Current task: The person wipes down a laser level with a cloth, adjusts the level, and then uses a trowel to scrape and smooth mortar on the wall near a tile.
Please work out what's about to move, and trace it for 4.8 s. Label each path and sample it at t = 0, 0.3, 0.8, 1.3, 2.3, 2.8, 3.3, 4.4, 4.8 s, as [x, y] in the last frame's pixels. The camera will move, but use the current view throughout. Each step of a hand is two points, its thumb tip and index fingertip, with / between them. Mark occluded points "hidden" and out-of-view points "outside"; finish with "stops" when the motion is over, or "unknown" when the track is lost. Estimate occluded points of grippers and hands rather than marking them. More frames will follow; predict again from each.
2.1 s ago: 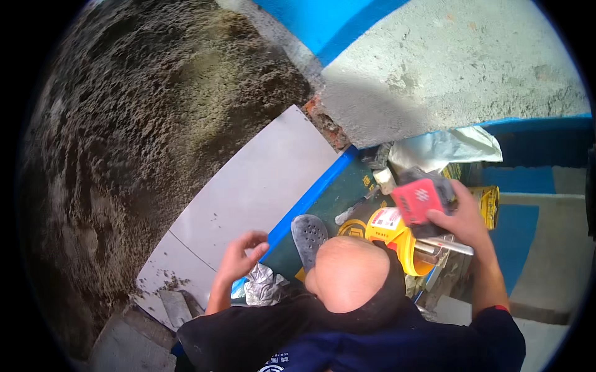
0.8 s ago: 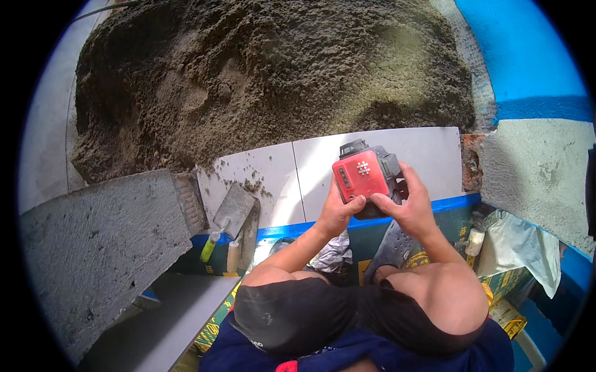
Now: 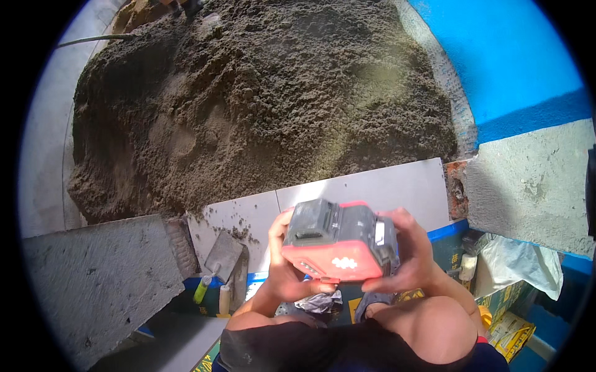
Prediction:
red and black laser level: [339, 244] [344, 234] [333, 233] [323, 239] [269, 254] [277, 267] [316, 260] [325, 259] [325, 266]
white-grey cloth rag: [319, 303] [319, 303] [319, 303] [319, 303] [319, 292] [335, 280] [374, 235] [357, 231] [357, 231]
left hand: [334, 289]/[292, 207] [343, 285]/[308, 204] [340, 268]/[312, 207] [310, 243]/[318, 206] [265, 234]/[282, 213] [270, 250]/[306, 235] [297, 235]/[327, 238] [315, 248]/[321, 232] [331, 245]/[325, 240]
right hand: [362, 289]/[376, 215] [373, 270]/[379, 207] [358, 265]/[372, 213] [349, 267]/[362, 229] [333, 284]/[331, 274] [363, 279]/[358, 268] [420, 251]/[419, 244] [344, 282]/[337, 228] [344, 288]/[336, 235]

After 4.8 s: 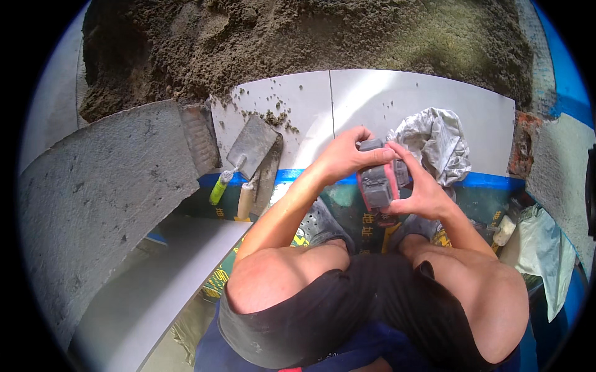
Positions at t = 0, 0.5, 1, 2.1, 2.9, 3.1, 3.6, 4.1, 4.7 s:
red and black laser level: [380, 179] [382, 168] [363, 153] [357, 147] stops
white-grey cloth rag: [435, 144] [435, 144] [435, 144] [457, 165] [439, 117] [432, 134] [422, 142] [454, 155] [430, 154]
left hand: [386, 153]/[375, 146] [382, 169]/[367, 126] [368, 163]/[346, 124] [442, 195]/[448, 156] [437, 146]/[443, 123] [433, 158]/[431, 146] [411, 125]/[407, 118] [400, 131]/[413, 121] [441, 160]/[442, 160]
right hand: [391, 211]/[391, 143] [383, 197]/[396, 138] [405, 167]/[415, 143] [445, 165]/[441, 144] [443, 154]/[444, 136] [449, 160]/[448, 142] [442, 168]/[439, 158] [497, 169]/[473, 138] [458, 166]/[474, 131]

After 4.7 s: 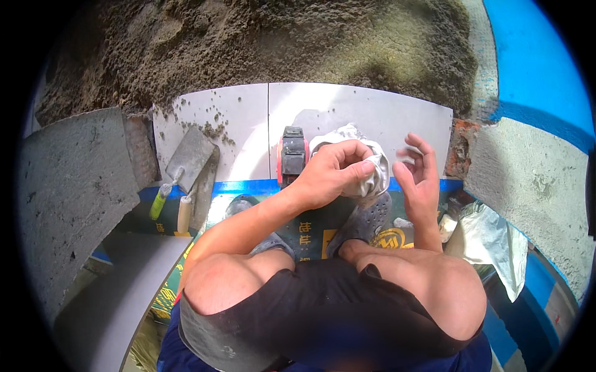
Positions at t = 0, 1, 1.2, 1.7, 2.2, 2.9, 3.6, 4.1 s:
red and black laser level: [293, 156] [299, 154] [297, 154] [296, 152] [295, 153] [299, 152] [357, 180] [329, 142]
white-grey cloth rag: [359, 160] [354, 177] [350, 178] [338, 196] [330, 186] [341, 194] [367, 165] [396, 130]
left hand: [371, 165]/[372, 166] [306, 180]/[281, 131] [305, 179]/[282, 134] [312, 176]/[284, 132] [314, 176]/[285, 131] [313, 178]/[285, 132] [322, 238]/[316, 119] [319, 187]/[293, 128]
right hand: [389, 170]/[406, 138] [320, 158]/[323, 151] [315, 163]/[319, 153] [314, 164]/[323, 163] [324, 154]/[329, 160] [319, 177]/[327, 173] [351, 171]/[348, 173] [399, 169]/[392, 157]

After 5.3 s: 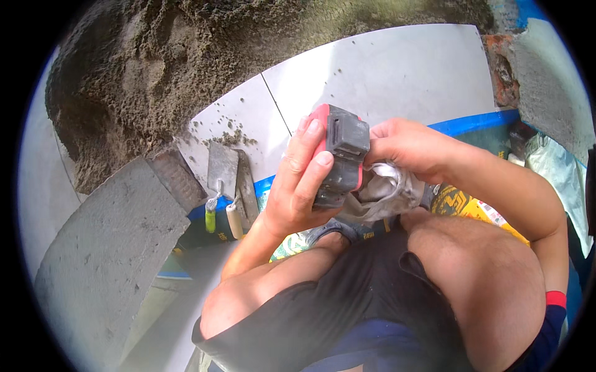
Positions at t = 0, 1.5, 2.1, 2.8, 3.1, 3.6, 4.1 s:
red and black laser level: [337, 155] [310, 137] [305, 130] [326, 143] [338, 141] [343, 147] [347, 141]
white-grey cloth rag: [384, 191] [357, 103] [357, 106] [354, 76] [385, 105] [377, 117] [382, 131]
left hand: [340, 182]/[330, 150] [288, 131]/[301, 110] [311, 132]/[285, 106] [344, 188]/[298, 111] [347, 181]/[313, 107] [343, 172]/[327, 121] [344, 165]/[333, 121]
right hand: [358, 156]/[359, 164] [358, 127]/[346, 114] [344, 116]/[358, 109] [354, 97]/[359, 91] [382, 92]/[390, 90] [349, 121]/[352, 117] [352, 117]/[363, 111]

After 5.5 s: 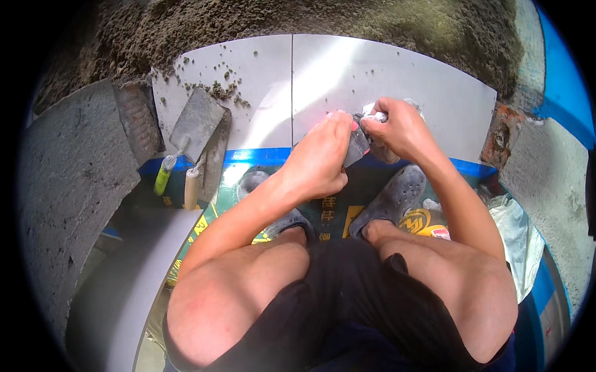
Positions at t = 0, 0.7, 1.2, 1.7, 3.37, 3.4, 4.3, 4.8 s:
red and black laser level: [355, 141] [354, 141] [354, 142] [355, 142] [355, 171] [354, 170] [342, 160] [353, 167]
white-grey cloth rag: [384, 135] [390, 124] [383, 139] [388, 139] [426, 109] [424, 108] [430, 145] [435, 109]
left hand: [337, 161]/[353, 123] [333, 164]/[346, 128] [334, 165]/[347, 129] [335, 166]/[349, 130] [360, 205]/[356, 136] [361, 204]/[355, 135] [348, 192]/[333, 130] [359, 203]/[349, 134]
right hand: [366, 122]/[377, 121] [370, 133]/[379, 129] [367, 123]/[373, 128] [365, 127]/[375, 122] [409, 151]/[415, 144] [407, 149]/[415, 142] [429, 148]/[435, 142] [409, 146]/[418, 140]

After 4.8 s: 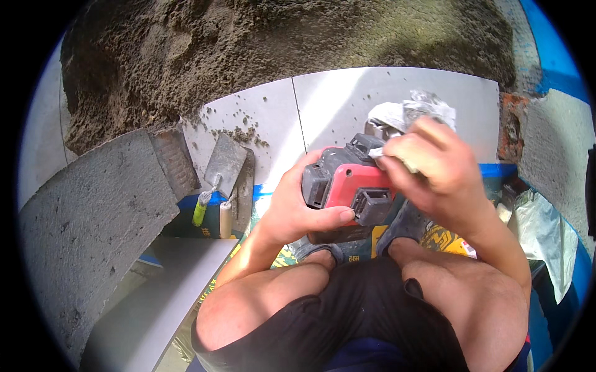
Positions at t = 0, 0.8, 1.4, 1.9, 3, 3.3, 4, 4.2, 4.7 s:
red and black laser level: [349, 186] [328, 204] [335, 211] [328, 215] [349, 210] [354, 214] [360, 212] stops
white-grey cloth rag: [410, 119] [374, 122] [393, 136] [417, 136] [374, 151] [377, 157] [372, 142] [372, 138] [372, 144]
left hand: [353, 216]/[347, 158] [324, 177]/[336, 174] [300, 197]/[340, 179] [282, 220]/[337, 180] [308, 185]/[358, 174] [319, 186]/[367, 179] [357, 193]/[376, 183] [330, 186]/[369, 180] [336, 190]/[378, 179]
right hand: [394, 159]/[399, 152] [395, 157]/[392, 145] [377, 174]/[388, 164] [408, 157]/[412, 152] [392, 182]/[385, 163] [396, 184]/[394, 165] [395, 168]/[404, 165] [399, 171]/[406, 173] [404, 167]/[402, 153]

